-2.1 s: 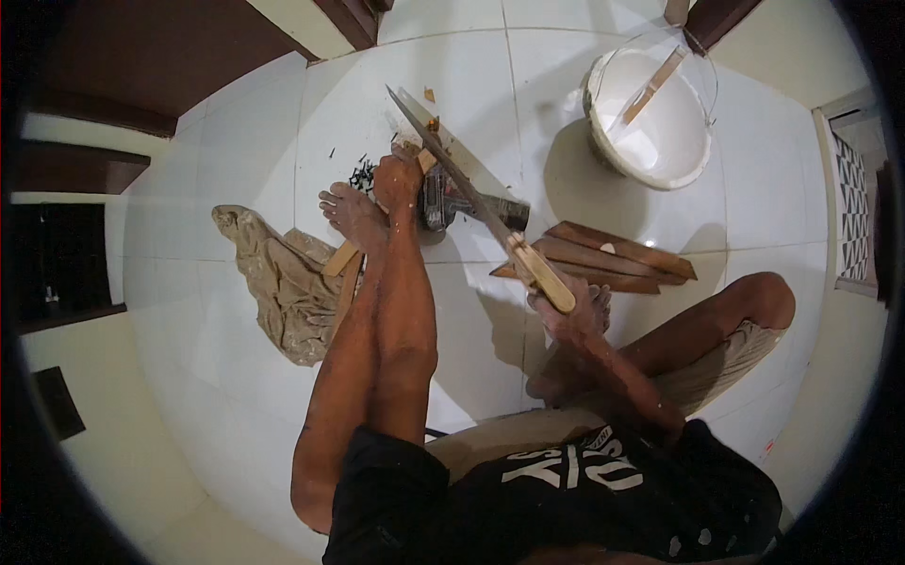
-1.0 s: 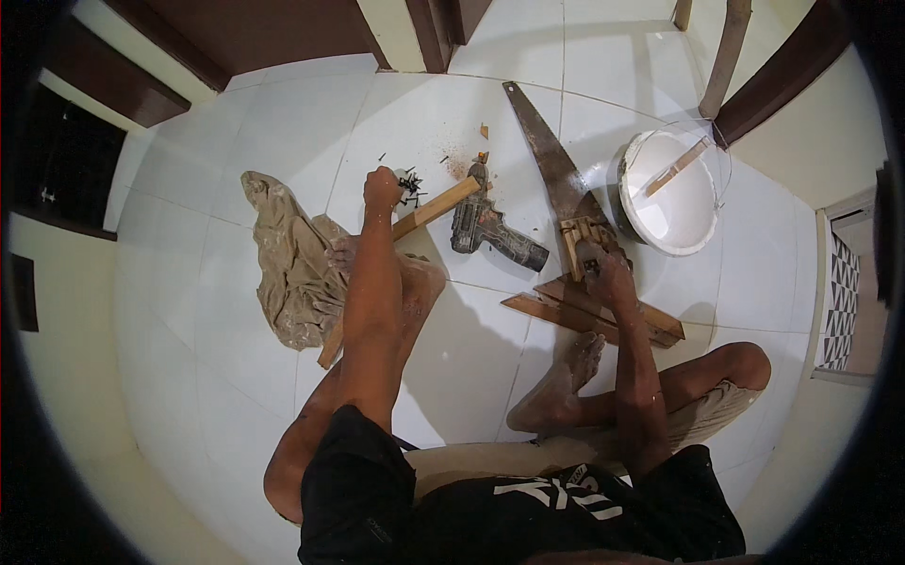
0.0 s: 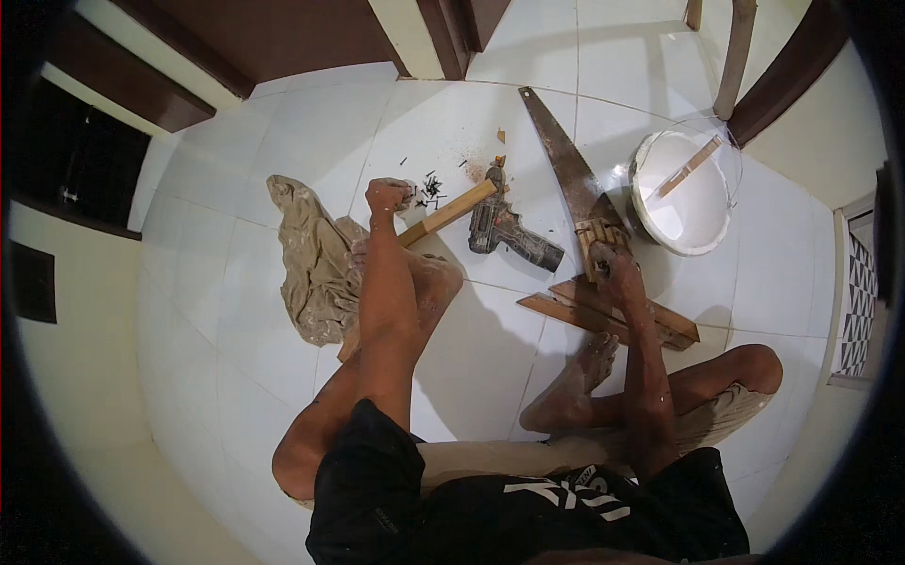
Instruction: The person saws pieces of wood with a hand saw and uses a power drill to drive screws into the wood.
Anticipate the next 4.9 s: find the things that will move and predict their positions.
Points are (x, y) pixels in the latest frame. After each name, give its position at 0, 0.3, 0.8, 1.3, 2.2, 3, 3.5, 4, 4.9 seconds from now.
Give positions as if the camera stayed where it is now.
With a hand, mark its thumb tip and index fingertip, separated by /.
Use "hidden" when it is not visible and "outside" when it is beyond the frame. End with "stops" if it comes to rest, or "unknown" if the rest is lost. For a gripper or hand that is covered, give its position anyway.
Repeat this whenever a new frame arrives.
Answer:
cordless power drill: (505, 227) (505, 227) (505, 227) (497, 222) (616, 243) (652, 271) (647, 275) (663, 283) (670, 274)
brown mitred wooden strip: (349, 345) (349, 345) (349, 345) (349, 345) hidden hidden hidden hidden (364, 317)
small black screw: hidden (389, 169) hidden hidden hidden (603, 169) (593, 169) (625, 166) (650, 150)
left hand: (402, 187)/(402, 184) (383, 164)/(387, 160) (380, 176)/(376, 180) (405, 201)/(396, 201) (411, 88)/(424, 99) (579, 142)/(598, 147) (578, 152)/(597, 153) (617, 158)/(626, 156) (372, 288)/(359, 284)
right hand: (600, 272)/(598, 252) (598, 274)/(595, 246) (554, 261)/(549, 225) (512, 250)/(506, 207) (590, 272)/(575, 229) (649, 322)/(604, 251) (643, 322)/(598, 252) (655, 325)/(610, 256) (683, 414)/(648, 376)

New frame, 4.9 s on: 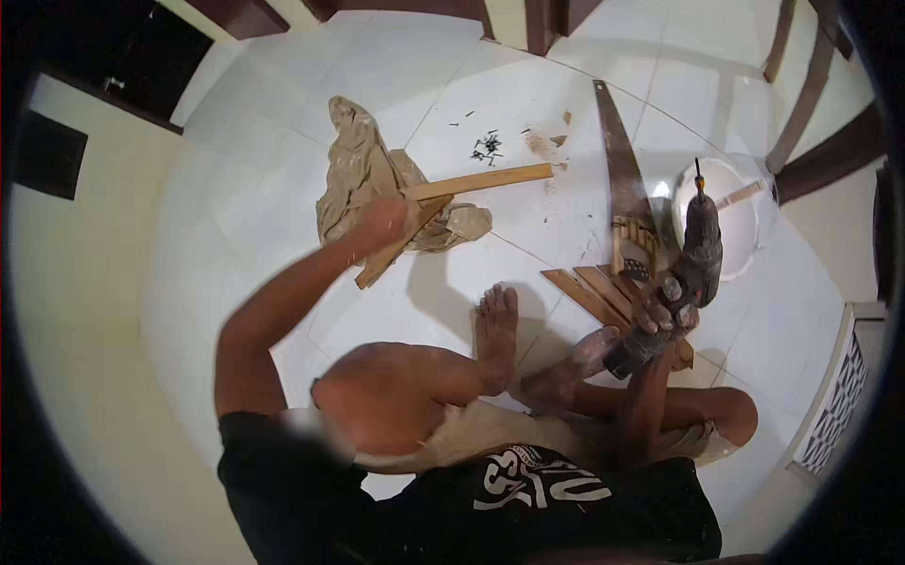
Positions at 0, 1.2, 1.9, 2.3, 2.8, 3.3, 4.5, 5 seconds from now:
cordless power drill: (687, 278) (636, 305) (580, 306) (579, 308) (578, 306) (590, 301) (630, 331) (627, 328)
light wooden strip: (474, 182) (474, 182) (474, 182) (474, 182) (474, 182) (474, 182) (474, 182) (486, 164)
brown mitred wooden strip: (399, 244) (481, 262) (490, 265) (489, 264) (486, 259) (488, 250) (486, 235) (486, 235)
small black screw: (697, 167) (563, 245) (518, 261) (518, 261) (517, 259) (515, 250) (575, 261) (567, 260)
left hand: (410, 222)/(399, 215) (472, 279)/(461, 283) (488, 288)/(472, 293) (488, 291)/(472, 295) (490, 290)/(472, 296) (485, 288)/(469, 288) (447, 133)/(451, 139) (441, 148)/(446, 158)
right hand: (664, 418)/(643, 368) (625, 346)/(625, 310) (565, 340)/(569, 307) (564, 337)/(566, 308) (563, 338)/(566, 308) (572, 342)/(579, 299) (608, 370)/(611, 343) (609, 370)/(611, 340)

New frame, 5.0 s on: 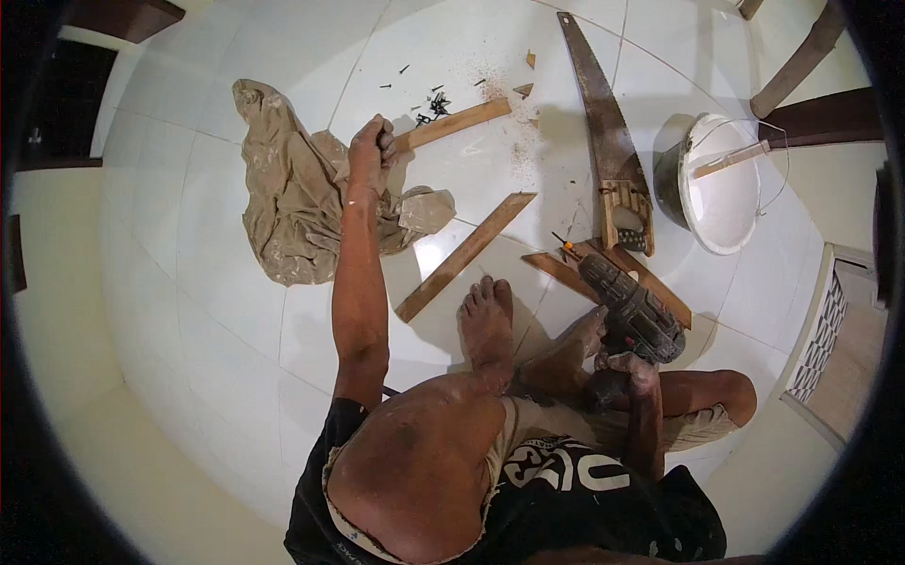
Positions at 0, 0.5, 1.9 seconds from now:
cordless power drill: (632, 314) (646, 322) (652, 324)
light wooden strip: (441, 127) (461, 147) (481, 243)
small black screw: (557, 237) (575, 237) (589, 238)
left hand: (382, 118)/(391, 128) (439, 195)/(413, 179) (437, 190)/(440, 205)
right hand: (618, 364)/(614, 325) (625, 371)/(617, 331) (636, 379)/(632, 328)

